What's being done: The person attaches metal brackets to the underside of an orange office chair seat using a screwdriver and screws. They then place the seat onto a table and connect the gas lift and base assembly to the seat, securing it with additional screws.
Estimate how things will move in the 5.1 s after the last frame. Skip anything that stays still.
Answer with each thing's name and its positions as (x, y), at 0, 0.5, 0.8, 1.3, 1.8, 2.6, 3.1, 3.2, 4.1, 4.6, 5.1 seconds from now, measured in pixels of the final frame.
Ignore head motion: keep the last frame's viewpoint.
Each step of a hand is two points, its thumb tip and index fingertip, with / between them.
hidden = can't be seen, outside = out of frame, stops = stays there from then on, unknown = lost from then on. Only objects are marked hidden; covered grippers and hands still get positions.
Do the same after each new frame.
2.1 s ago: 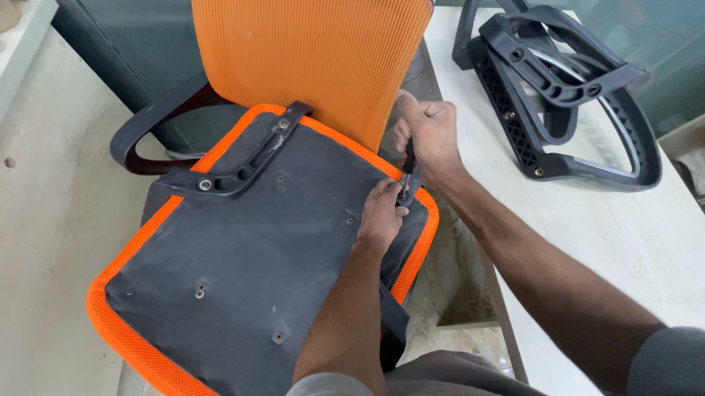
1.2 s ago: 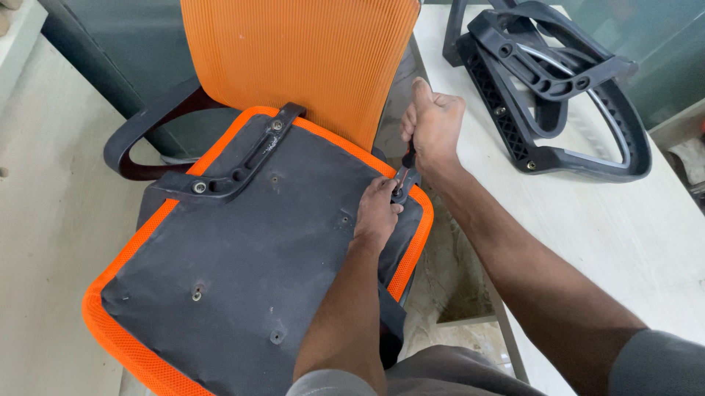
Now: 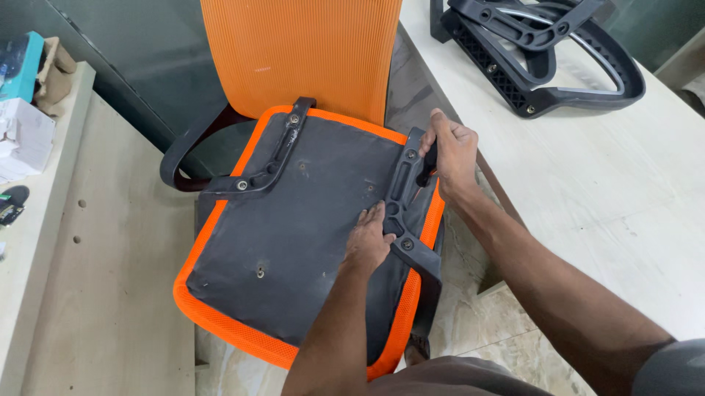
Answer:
orange chair seat with black underside and armrests: (314, 229) (307, 238) (294, 235) (289, 227) (293, 223) (298, 218) (298, 215) stops
black-handled screwdriver: (427, 168) (364, 158) (306, 173) (298, 102) (278, 73) (268, 62) (246, 56) (252, 57) (254, 60) (246, 57) (252, 68)
left hand: (395, 237)/(379, 202) (292, 217)/(283, 181) (266, 203)/(257, 163) (259, 174)/(267, 142) (265, 172)/(274, 136) stops
right hand: (434, 109)/(428, 141) (347, 137)/(354, 146) (312, 128)/(319, 138) (314, 63)/(322, 68) (291, 35)/(295, 42) (281, 17)/(279, 32) (243, 9)/(252, 36) (252, 2)/(253, 20) outside/(259, 26) (238, 7)/(230, 16) (247, 16)/(253, 42)

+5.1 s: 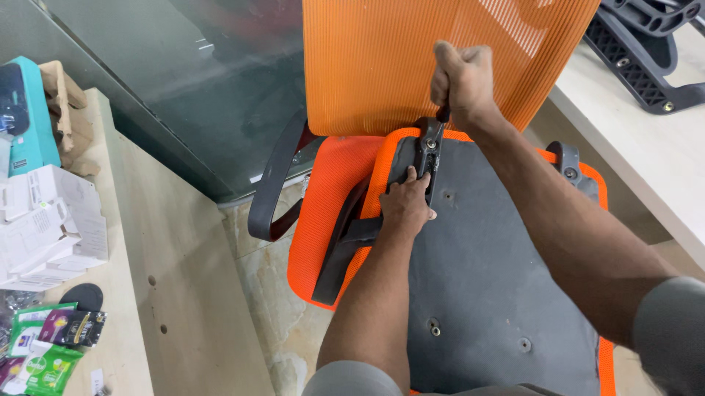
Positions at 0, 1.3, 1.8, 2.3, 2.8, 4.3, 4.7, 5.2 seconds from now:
black-handled screwdriver: (444, 112) (423, 200) (422, 203) (420, 208) (412, 214) (423, 218) stops
left hand: (432, 218)/(426, 174) (407, 237)/(403, 220) (394, 252)/(385, 218) (386, 248)/(383, 218) stops
right hand: (443, 49)/(453, 82) (446, 120)/(441, 156) (444, 134)/(449, 161) (444, 140)/(448, 177) (423, 156)/(429, 193) (451, 159)/(451, 196) stops

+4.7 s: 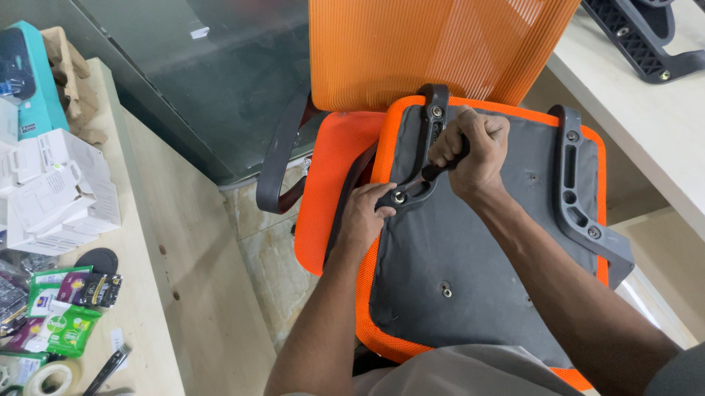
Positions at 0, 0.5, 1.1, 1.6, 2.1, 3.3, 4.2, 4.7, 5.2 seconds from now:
black-handled screwdriver: (434, 169) (434, 171) (419, 176) (425, 172) (416, 165) (423, 170) (422, 171) (395, 185) (440, 166)
right hand: (464, 109)/(463, 148) (465, 112)/(466, 148) (398, 137)/(422, 180) (439, 105)/(437, 139) (397, 133)/(419, 172) (427, 112)/(427, 152) (427, 100)/(430, 144) (375, 156)/(402, 192) (469, 106)/(473, 140)

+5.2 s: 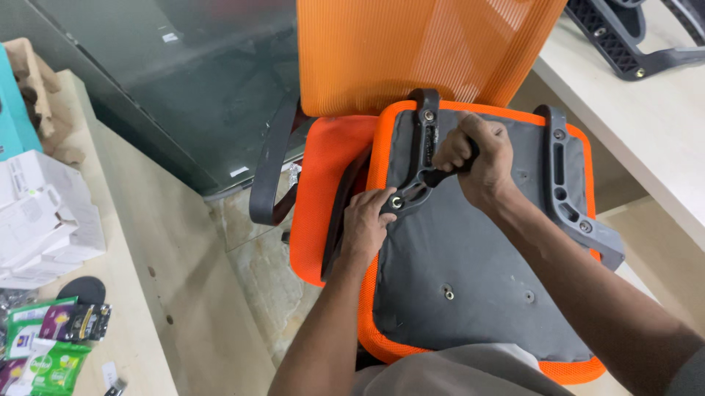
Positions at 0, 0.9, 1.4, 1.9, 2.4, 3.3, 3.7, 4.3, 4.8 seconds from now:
orange chair seat with black underside and armrests: (485, 229) (456, 224) (431, 217) (470, 167) stops
black-handled screwdriver: (437, 175) (591, 224) outside outside outside outside outside outside outside
left hand: (395, 215)/(392, 186) (472, 214)/(477, 178) (655, 279)/(659, 272) outside outside outside outside outside outside
right hand: (465, 116)/(470, 149) (657, 250)/(635, 248) outside outside outside outside outside outside outside

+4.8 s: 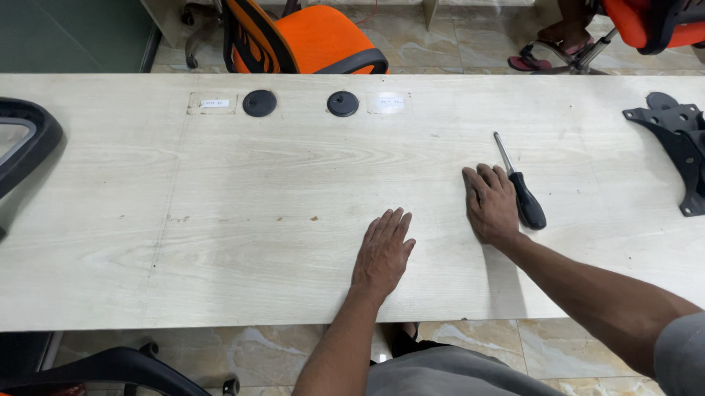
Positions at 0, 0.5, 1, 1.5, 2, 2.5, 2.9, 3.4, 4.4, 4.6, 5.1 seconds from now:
left hand: (414, 242)/(406, 216) (402, 239)/(399, 238) (275, 337)/(271, 330) outside outside outside outside outside outside outside outside
right hand: (470, 191)/(467, 171) (438, 217)/(441, 219) (291, 321)/(294, 316) outside outside outside outside outside outside outside outside

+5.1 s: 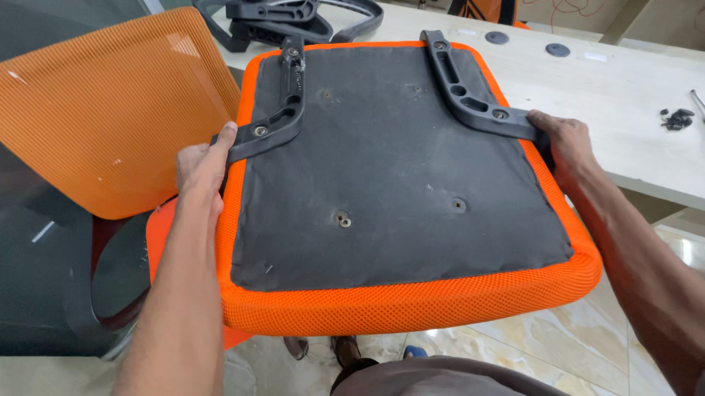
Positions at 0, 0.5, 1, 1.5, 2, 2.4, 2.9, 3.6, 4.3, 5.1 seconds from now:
orange chair seat with black underside and armrests: (394, 167) (434, 115) (486, 58) (486, 59) (493, 67) (491, 66) (480, 77) (495, 76) (504, 62) (504, 62)
left hand: (232, 122)/(235, 148) (293, 64)/(289, 84) (371, 3)/(361, 23) (384, 8)/(371, 34) (384, 16)/(366, 47) (363, 46)/(352, 81) (355, 52)/(341, 88) (345, 86)/(351, 108) (336, 17)/(337, 24) (486, 43)/(483, 25)
right hand: (534, 111)/(526, 123) (572, 70)/(565, 83) (641, 35)/(641, 56) (637, 42)/(634, 60) (647, 45)/(641, 75) (645, 98)/(633, 130) (616, 135)/(613, 155) (602, 179)/(610, 177) outside (537, 65)/(554, 43)

